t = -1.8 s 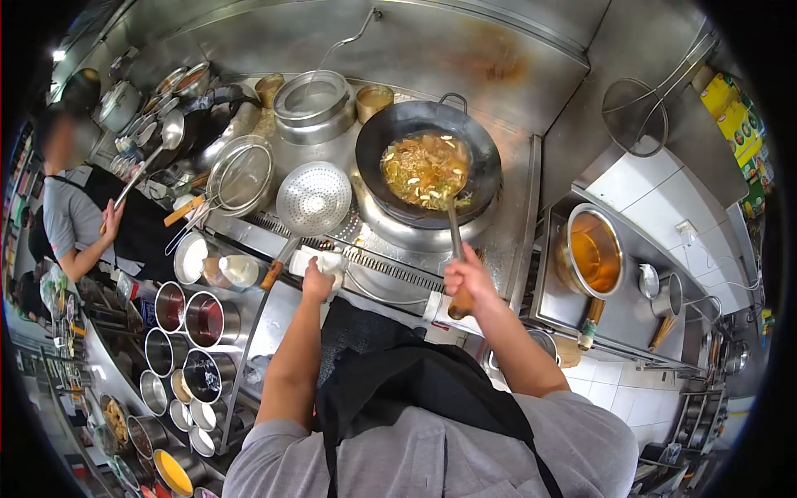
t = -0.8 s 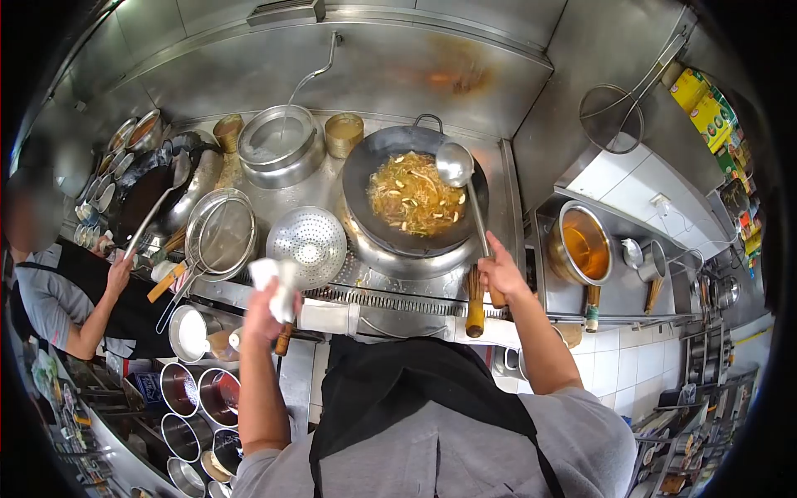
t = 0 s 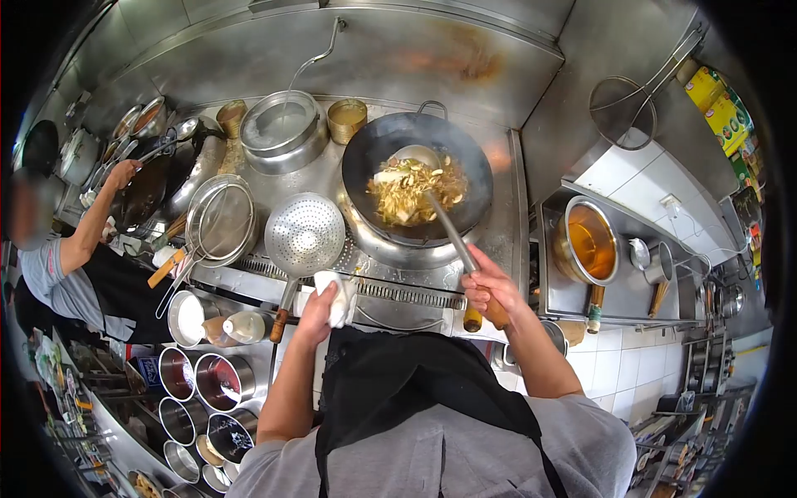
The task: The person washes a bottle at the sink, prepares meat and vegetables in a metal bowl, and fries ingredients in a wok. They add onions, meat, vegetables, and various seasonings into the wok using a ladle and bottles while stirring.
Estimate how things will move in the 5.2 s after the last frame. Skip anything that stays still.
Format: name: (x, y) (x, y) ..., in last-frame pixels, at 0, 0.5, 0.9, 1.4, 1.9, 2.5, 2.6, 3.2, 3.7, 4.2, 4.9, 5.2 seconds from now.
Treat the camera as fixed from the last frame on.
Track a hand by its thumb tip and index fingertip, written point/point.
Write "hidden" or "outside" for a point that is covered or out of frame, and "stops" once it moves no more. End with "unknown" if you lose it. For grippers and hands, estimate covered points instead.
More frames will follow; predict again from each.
black wok: (416, 177) (414, 177) (416, 178) (420, 179) (424, 184) (420, 221) (417, 226) (403, 240) (400, 240) (397, 240) (387, 239) (383, 228)
long steel ladle with wooden grip: (450, 230) (450, 194) (455, 247) (493, 223) (511, 223) (515, 237) (514, 243) (509, 254) (508, 252) (505, 243) (501, 234) (482, 211)
white folded cloth: (334, 296) (395, 238) (401, 241) (405, 241) (422, 260) (406, 303) (397, 310) (373, 329) (372, 331) (366, 333) (357, 336) (351, 332)
left hand: (333, 282)/(341, 284) (395, 218)/(405, 230) (408, 232)/(410, 233) (414, 228)/(413, 229) (428, 250)/(427, 248) (413, 295)/(412, 294) (404, 301)/(403, 301) (381, 322)/(381, 323) (380, 324)/(379, 327) (373, 324)/(372, 329) (363, 326)/(365, 330) (354, 318)/(358, 326)
right hand: (475, 275)/(467, 245) (452, 267)/(471, 227) (449, 329)/(466, 298) (483, 306)/(499, 273) (533, 297)/(535, 265) (533, 314)/(538, 280) (531, 323)/(536, 288) (534, 336)/(537, 301) (535, 332)/(538, 295) (543, 329)/(543, 290) (567, 306)/(554, 266) (582, 271)/(543, 230)

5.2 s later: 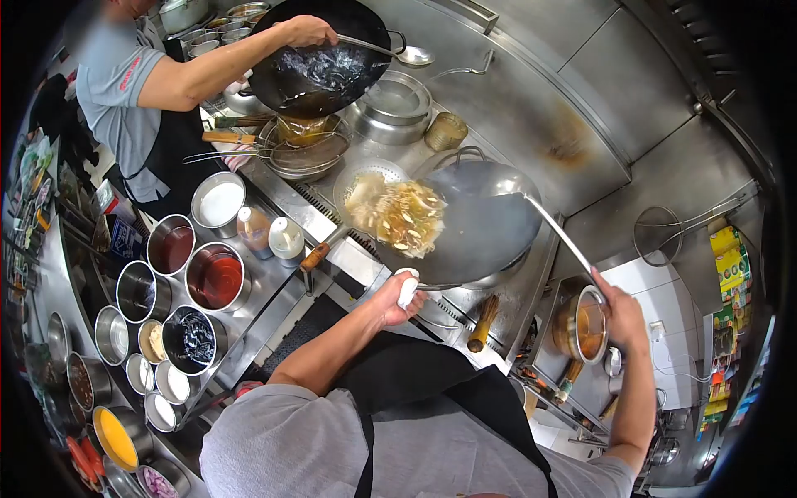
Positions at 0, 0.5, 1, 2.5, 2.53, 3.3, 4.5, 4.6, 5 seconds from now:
black wok: (461, 224) (459, 182) (487, 196) (483, 206) stops
long steel ladle with wooden grip: (563, 239) (566, 157) (602, 226) (588, 326) (585, 318) (601, 337) (413, 257) (301, 331) (169, 494)
white folded cloth: (407, 288) (413, 269) (432, 265) (376, 265) (376, 264) hidden (369, 252) stops
left hand: (416, 277)/(416, 285) (421, 257)/(432, 270) (446, 259)/(448, 267) (387, 279)/(385, 255) (387, 279)/(384, 254) (439, 265)/(449, 254) (437, 493)/(453, 472) (315, 490)/(304, 470) outside
right hand: (609, 308)/(599, 266) (674, 220)/(629, 183) (666, 293)/(643, 258) (567, 365)/(577, 352) (564, 359)/(573, 346) (566, 384)/(590, 366) (460, 325)/(441, 305) (397, 396)/(369, 373) (231, 495)/(195, 487)

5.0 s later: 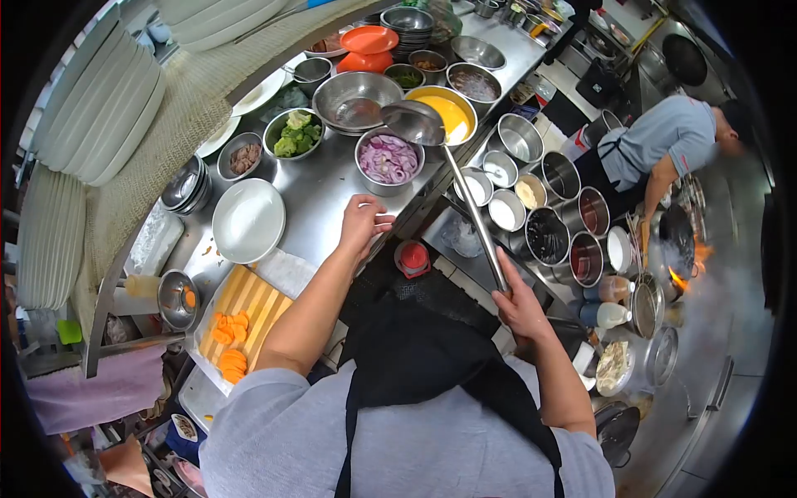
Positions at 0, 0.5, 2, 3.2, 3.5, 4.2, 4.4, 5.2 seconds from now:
long steel ladle with wooden grip: (467, 199) (446, 187) (433, 181) (611, 387) (594, 476) (596, 474) (598, 467) (602, 466)
left hand: (381, 204)/(381, 200) (367, 176)/(364, 179) (367, 172)/(364, 176) (426, 295)/(425, 295) (485, 312)/(487, 307) (499, 330)/(497, 328) (512, 311)/(510, 310) (541, 314)/(542, 319)
right hand: (497, 295)/(503, 251) (487, 278)/(484, 232) (467, 270)/(467, 231) (570, 450)/(582, 423) (560, 476)/(567, 478) (564, 479)/(578, 484) (566, 471)/(581, 476) (568, 473)/(583, 477)

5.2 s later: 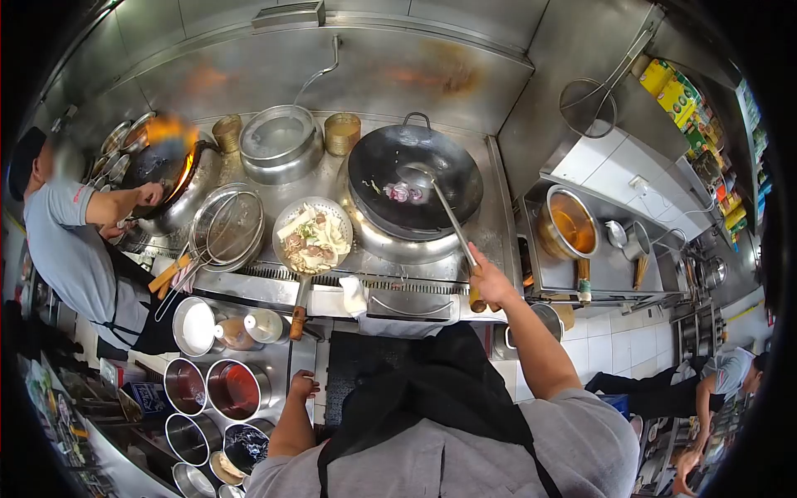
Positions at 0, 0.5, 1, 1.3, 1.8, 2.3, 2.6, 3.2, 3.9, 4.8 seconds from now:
long steel ladle with wooden grip: (450, 218) (459, 214) (467, 218) (458, 215) (448, 222) (449, 225) (452, 231) (457, 242) (443, 235) (463, 194)
left hand: (311, 384)/(313, 374) (334, 358)/(332, 348) (331, 394)/(334, 383) (330, 392)/(334, 379) (310, 406)/(315, 395) (324, 371)/(326, 360) (317, 398)/(325, 389) (322, 391)/(326, 381) (320, 399)/(326, 387) (322, 413)/(328, 403)
right hand: (475, 278)/(473, 243) (498, 272)/(488, 238) (500, 276)/(494, 245) (492, 272)/(483, 238) (477, 271)/(469, 237) (480, 272)/(468, 237) (483, 282)/(475, 249) (489, 301)/(479, 265) (473, 282)/(465, 247) (464, 237)/(474, 209)

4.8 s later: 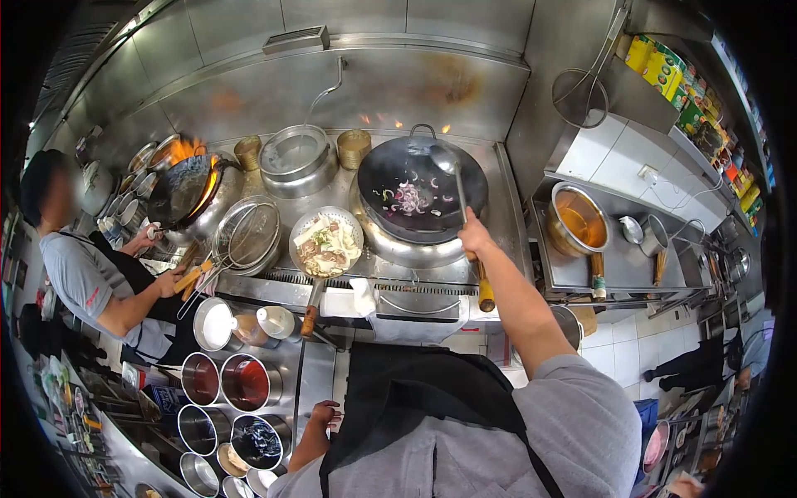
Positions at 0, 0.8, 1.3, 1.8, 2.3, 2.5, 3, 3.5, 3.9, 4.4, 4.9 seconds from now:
long steel ladle with wooden grip: (461, 193) (476, 197) (427, 226) (435, 208) (489, 207) (498, 187) (475, 212) (461, 199) (453, 173) (475, 191) (495, 192)
perforated steel skimmer with wooden handle: (326, 243) (326, 243) (326, 243) (326, 243) (329, 241) (336, 238) (332, 230) (344, 187) (400, 149) (402, 165) (393, 154)
left hand: (331, 412)/(337, 402) (333, 401)/(342, 392) (341, 381)/(345, 374) (320, 344)/(310, 338) (323, 299)/(338, 306) (356, 291)/(350, 293) (363, 304)/(359, 302) (358, 259)/(353, 257) (408, 223)/(402, 217) (382, 226)/(374, 212) (388, 236)/(376, 215)
right hand: (465, 234)/(473, 207) (478, 238)/(486, 210) (456, 269)/(452, 239) (461, 254)/(455, 225) (530, 256)/(518, 227) (511, 235)/(514, 206) (520, 260)/(507, 230) (483, 259)/(485, 230) (465, 237)/(470, 205) (492, 240)/(492, 211) (497, 248)/(503, 225)

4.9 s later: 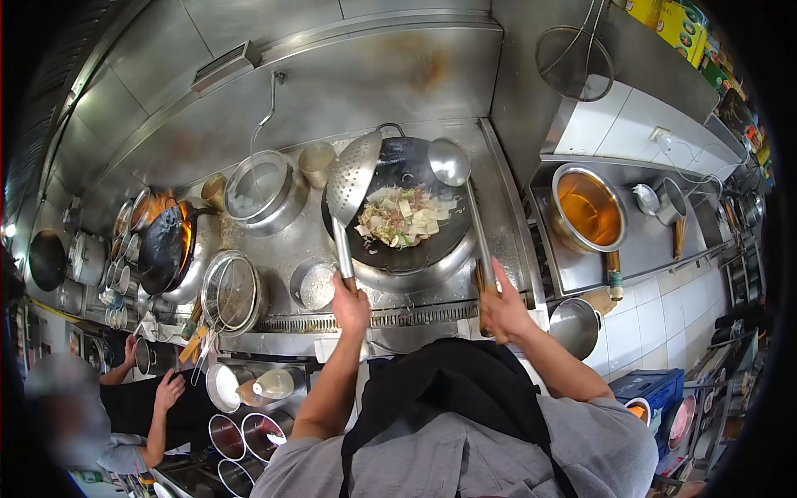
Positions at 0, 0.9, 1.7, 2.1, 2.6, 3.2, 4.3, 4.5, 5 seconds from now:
long steel ladle with wooden grip: (476, 224) (452, 228) (426, 234) (305, 383) (291, 451) (266, 447) (465, 276) (451, 291) (439, 301)
perforated steel skimmer with wooden handle: (352, 178) (363, 189) (307, 287) (308, 278) stops
left hand: (359, 293)/(340, 272) (372, 306)/(349, 280) (328, 357)/(314, 354) (360, 430)/(346, 429) (382, 476)/(381, 475) (357, 466)/(356, 463) (349, 435)/(344, 424) (351, 441)/(347, 430) (365, 409)/(365, 398)
right hand: (484, 301)/(490, 264) (483, 280)/(473, 246) (486, 312)/(475, 277) (402, 396)/(376, 382) (342, 454)/(309, 440) (327, 465)/(308, 440) (472, 344)/(482, 303) (469, 365)/(475, 330) (460, 367)/(461, 333)

